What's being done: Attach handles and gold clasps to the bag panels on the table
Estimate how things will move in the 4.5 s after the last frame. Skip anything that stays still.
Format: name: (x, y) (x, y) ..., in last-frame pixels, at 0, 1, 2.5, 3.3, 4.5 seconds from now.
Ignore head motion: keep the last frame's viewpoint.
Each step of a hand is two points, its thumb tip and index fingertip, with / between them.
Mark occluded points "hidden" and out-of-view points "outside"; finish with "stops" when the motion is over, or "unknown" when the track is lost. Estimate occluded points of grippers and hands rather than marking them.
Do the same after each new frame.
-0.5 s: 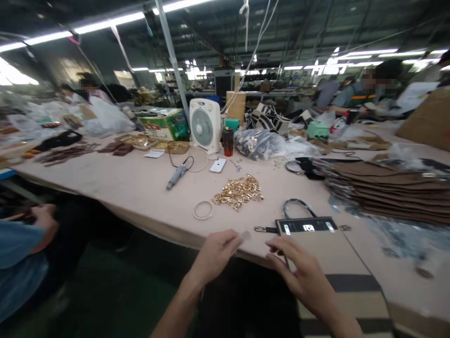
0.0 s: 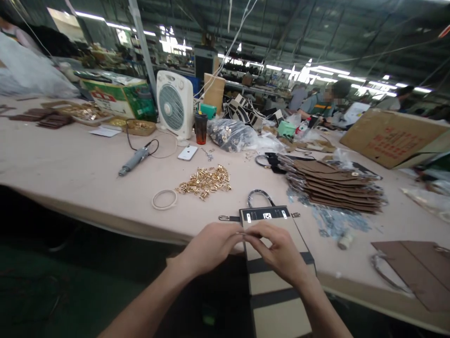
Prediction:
left hand: (244, 235)/(250, 242) (243, 232)/(241, 245) (243, 227)/(240, 240) (242, 233)/(242, 214) (250, 244)/(251, 252)
right hand: (248, 238)/(244, 237) (262, 261)/(262, 267) (284, 209)/(286, 214) (281, 208)/(281, 206) (252, 244)/(250, 247)

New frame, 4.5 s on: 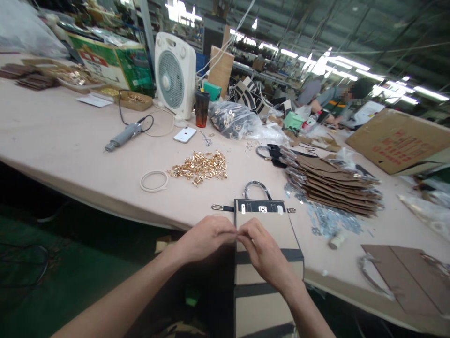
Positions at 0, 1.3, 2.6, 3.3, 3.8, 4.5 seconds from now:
piece of masking tape: (236, 234) (235, 225) (233, 227) (231, 236) (244, 207) (241, 204)
left hand: (238, 237)/(238, 246) (236, 221)/(238, 227) (231, 227)/(232, 201) (232, 233)/(234, 243) (229, 227)/(230, 234) (227, 227)/(230, 234)
right hand: (240, 237)/(237, 240) (259, 203)/(260, 208) (265, 208)/(263, 203) (236, 234)/(234, 237) (250, 206)/(249, 208) (242, 202)/(242, 206)

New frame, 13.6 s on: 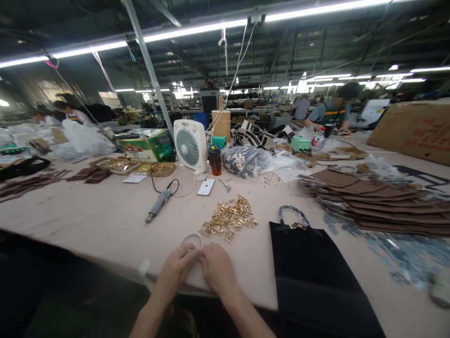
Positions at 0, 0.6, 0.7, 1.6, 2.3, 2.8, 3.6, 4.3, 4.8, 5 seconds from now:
gold clasp: hidden hidden hidden (216, 203) (282, 255) (285, 258) (291, 266) (303, 279) (304, 288) (299, 273)
left hand: (194, 257)/(202, 254) (196, 257)/(201, 258) (195, 255)/(200, 257) (217, 203)/(221, 203) (279, 255)/(275, 244) (283, 260)/(280, 249) (288, 270)/(284, 256) (299, 288)/(300, 267) (299, 291)/(305, 289) (293, 272)/(296, 268)
right hand: (203, 257)/(201, 259) (204, 259)/(199, 258) (199, 267)/(192, 267) unknown

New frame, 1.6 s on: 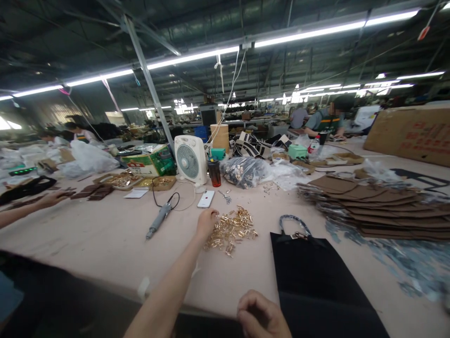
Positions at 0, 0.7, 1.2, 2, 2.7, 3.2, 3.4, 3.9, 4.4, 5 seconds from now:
gold clasp: (216, 215) (281, 266) (284, 270) (290, 278) (301, 291) (304, 301) (299, 286) (290, 304) (299, 304) (302, 333)
left hand: (217, 215)/(221, 215) (278, 267)/(275, 255) (282, 272)/(279, 261) (286, 282)/(283, 268) (298, 301)/(298, 279) (298, 304)/(304, 303) (292, 284)/(296, 280) (272, 258)/(273, 254) (214, 268)/(218, 269) (216, 273)/(216, 285)

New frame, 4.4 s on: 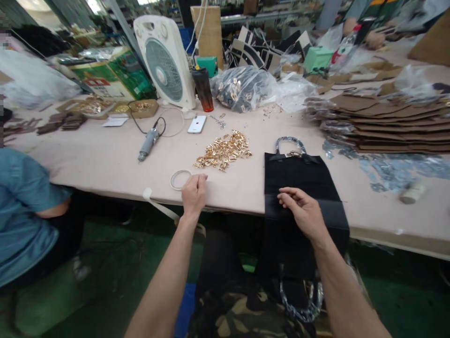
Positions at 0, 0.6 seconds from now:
gold clasp: (281, 196) (279, 211)
left hand: (204, 176)/(209, 178) (208, 181)/(208, 189)
right hand: (282, 195)/(280, 191) (280, 215)/(277, 208)

